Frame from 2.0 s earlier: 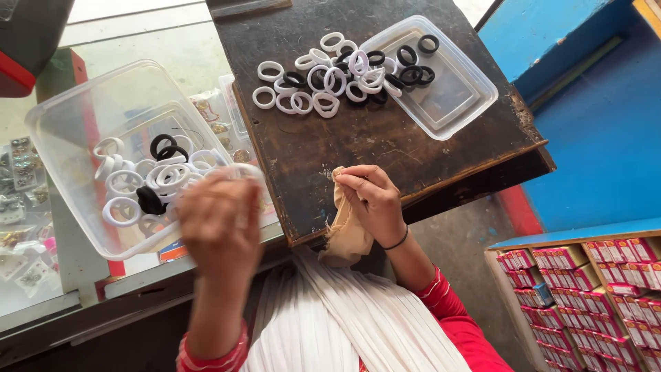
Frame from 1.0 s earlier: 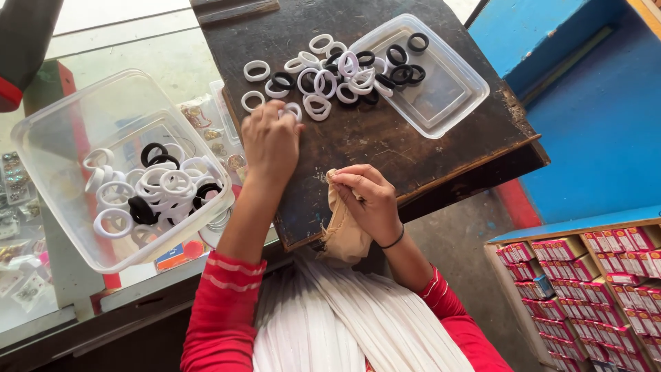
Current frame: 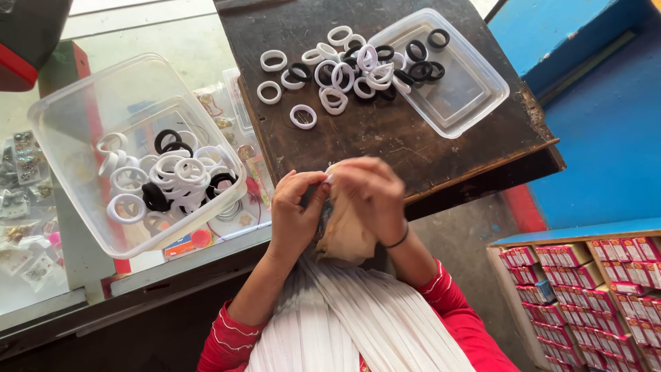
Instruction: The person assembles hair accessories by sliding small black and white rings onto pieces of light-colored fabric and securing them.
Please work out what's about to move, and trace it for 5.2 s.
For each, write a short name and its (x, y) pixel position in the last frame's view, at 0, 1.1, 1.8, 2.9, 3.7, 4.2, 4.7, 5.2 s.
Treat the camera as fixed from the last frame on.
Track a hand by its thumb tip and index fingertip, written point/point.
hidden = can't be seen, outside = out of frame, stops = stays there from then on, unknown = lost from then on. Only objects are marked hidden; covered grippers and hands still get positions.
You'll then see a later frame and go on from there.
white ring: (327, 180) (330, 185) (323, 178) (326, 180) (229, 180) (165, 179) stops
pale lavender ring: (303, 117) (303, 117) (303, 117) (303, 117) (303, 117) (305, 124) (311, 139) (318, 155)
left hand: (326, 186)/(325, 179) (335, 192)/(329, 184) (313, 184)/(320, 181) (324, 187)/(326, 185) (254, 162)/(254, 165) (309, 137)/(304, 132) (330, 184)/(331, 175) (329, 185)/(330, 179)
right hand: (341, 178)/(338, 171) (336, 191)/(331, 177) (339, 187)/(334, 178) (339, 181)/(331, 169) (345, 175)/(340, 164) (343, 177)/(339, 166) (339, 182)/(332, 170) (331, 189)/(321, 175)

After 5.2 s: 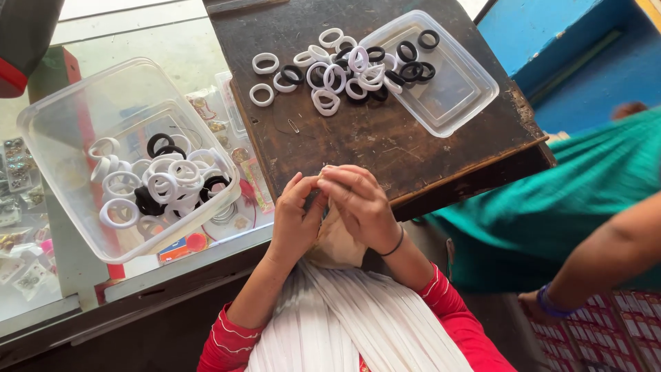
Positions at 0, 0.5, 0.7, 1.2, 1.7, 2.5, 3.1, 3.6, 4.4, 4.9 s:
beige fabric piece: (339, 238) (335, 241) (333, 242) (339, 245) (343, 242) (343, 238) (349, 235) (354, 234) (366, 236) (390, 249)
pale lavender ring: (317, 162) (325, 178) (322, 181) (329, 196) (321, 181) (155, 186) stops
white ring: (325, 99) (325, 99) (325, 99) (325, 99) (325, 99) (325, 99) (322, 101) (337, 187) (351, 190) (370, 205)
left hand: (328, 191)/(328, 184) (320, 188)/(322, 182) (314, 186)/(315, 180) (329, 199)/(329, 192) (315, 199)/(315, 193) (312, 148)/(313, 144) (322, 114)/(317, 111) (323, 183)/(326, 183) (336, 189)/(339, 185) (359, 208)/(361, 204)
right hand: (331, 195)/(321, 181) (340, 186)/(340, 176) (327, 205)/(324, 198) (335, 197)/(327, 181) (336, 190)/(337, 181) (335, 191)/(349, 188) (334, 190)/(344, 185) (356, 183)/(358, 164) (359, 194)/(352, 189) (386, 198)/(379, 193)

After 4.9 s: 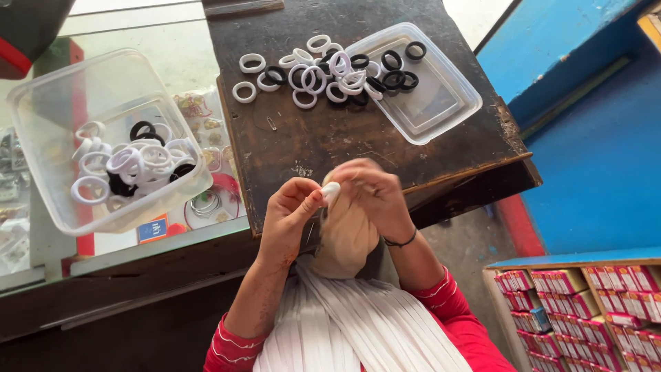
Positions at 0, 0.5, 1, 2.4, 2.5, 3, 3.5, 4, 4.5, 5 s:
beige fabric piece: (344, 236) (328, 261) (321, 323) (440, 286) (425, 288) (444, 323) (461, 334) (440, 295) (424, 241) (417, 212)
white ring: (329, 191) (320, 229) (302, 297) (413, 304) (404, 298) (413, 312) (448, 305) (372, 301) (258, 284) (136, 138)
left hand: (319, 194)/(323, 190) (314, 233)/(306, 214) (293, 305)/(287, 278) (398, 302)/(383, 279) (391, 301)/(376, 279) (397, 315)/(381, 300) (428, 302)/(420, 288) (357, 305)/(359, 301) (250, 282)/(232, 277) (143, 156)/(129, 144)
right hand: (345, 185)/(338, 180) (329, 224)/(325, 210) (321, 285)/(316, 273) (430, 308)/(426, 310) (426, 289)/(422, 287) (430, 312)/(420, 296) (441, 280)/(431, 290) (398, 282)/(397, 280) (443, 194)/(441, 192) (436, 158)/(439, 156)

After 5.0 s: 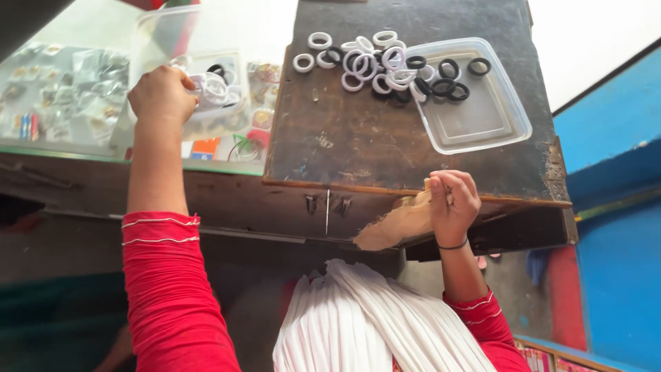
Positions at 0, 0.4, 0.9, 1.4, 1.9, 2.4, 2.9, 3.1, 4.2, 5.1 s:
beige fabric piece: (398, 222) (402, 222) (435, 220) (443, 227) (398, 222) (349, 223) (326, 245) (338, 245) (336, 245) (413, 202)
white ring: hidden hidden (339, 103) (357, 113) (375, 196) (344, 222) (312, 250) (305, 241) (299, 229) hidden
left hand: (197, 100)/(191, 88) (258, 72)/(257, 71) (361, 109)/(339, 96) (361, 121)/(356, 116) (374, 212)/(371, 202) (341, 243)/(336, 231) (316, 251)/(318, 248) (309, 251)/(314, 245) (296, 235)/(300, 226) (218, 67)/(204, 68)
right hand: (433, 177)/(437, 176) (431, 188)/(432, 185) (453, 191)/(450, 189) (458, 199)/(460, 195) (395, 217)/(395, 208) (351, 243)/(339, 236) (323, 244)/(305, 237) (329, 220)/(319, 212) (333, 248)/(317, 239) (455, 180)/(457, 174)

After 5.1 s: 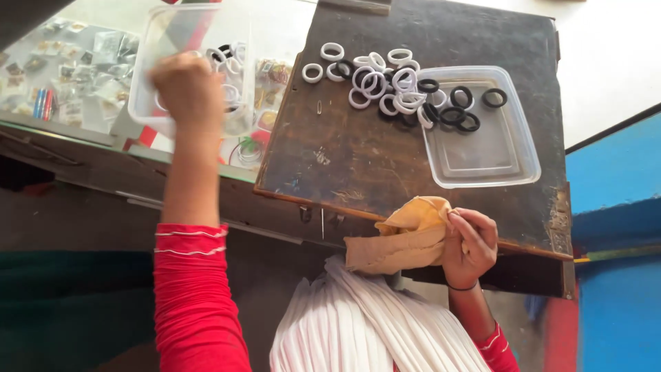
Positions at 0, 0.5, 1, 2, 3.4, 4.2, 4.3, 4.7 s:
beige fabric piece: (405, 238) (403, 234) (360, 235) (344, 279) (416, 244) (372, 259) (364, 260) (353, 266)
white ring: (312, 72) (307, 75) (344, 198) (338, 227) hidden hidden hidden hidden
pale lavender ring: (373, 85) (373, 85) (373, 85) (373, 85) (337, 110) (358, 231) (360, 231) (348, 236)
pale lavender ring: (359, 98) (359, 98) (359, 98) (359, 98) (336, 116) (345, 129) stops
left hand: (222, 79)/(207, 80) (311, 86)/(305, 82) (342, 211)/(340, 196) (336, 238)/(331, 229) (336, 121)/(329, 122) (353, 238)/(354, 233) (353, 240)/(354, 234) (341, 240)/(344, 237)
right hand: (452, 219)/(454, 214) (445, 216)/(448, 210) (384, 225)/(381, 214) (342, 236)/(335, 228) (467, 208)/(473, 201) (389, 224)/(382, 212) (392, 224)/(396, 217) (362, 253)/(356, 236)

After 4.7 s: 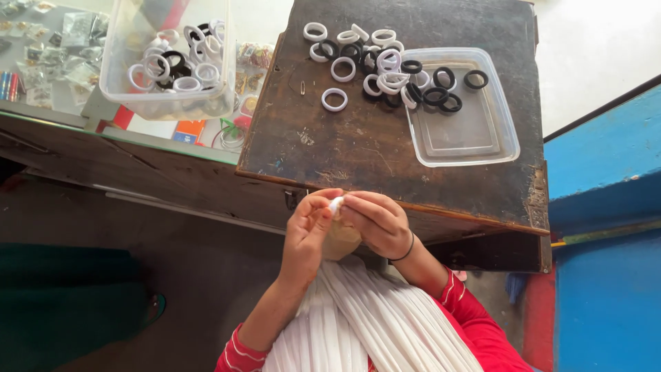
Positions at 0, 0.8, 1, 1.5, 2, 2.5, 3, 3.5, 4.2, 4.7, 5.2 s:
beige fabric piece: (341, 236) (367, 209) (368, 209) (364, 213) (330, 222) (310, 231) (412, 205) (426, 175) (430, 176) (318, 212) (276, 258)
pale lavender ring: (335, 99) (335, 99) (335, 99) (355, 163) (323, 187) (312, 182) (187, 72) (185, 77) (182, 83) stops
white ring: (315, 31) (315, 31) (315, 31) (315, 31) (315, 31) (315, 31) (315, 31) (315, 31) (309, 16) (296, 180) (278, 207)
white ring: (320, 52) (320, 52) (320, 52) (320, 52) (320, 52) (320, 52) (320, 52) (320, 52) (318, 33) hidden hidden
black ring: (328, 49) (328, 49) (328, 49) (328, 49) (328, 49) (328, 49) (328, 49) (328, 49) (329, 42) (299, 46) (299, 46)
left hand: (329, 210)/(332, 208) (180, 71)/(170, 69) (297, 91)/(292, 88) (354, 171)/(355, 162) (321, 202)/(328, 184) (305, 193)/(307, 176) (189, 68)/(181, 60) (194, 28)/(190, 34) (309, 29)/(306, 21) (302, 178)/(304, 160) (267, 215)/(273, 202)
right hand: (350, 223)/(345, 205) (406, 175)/(410, 170) (408, 175)/(411, 169) (404, 172)/(406, 166) (346, 193)/(343, 184) (324, 213)/(308, 197) (478, 168)/(474, 163) (461, 143)/(463, 142) (466, 144)/(466, 141) (302, 184)/(295, 165) (276, 240)/(258, 224)

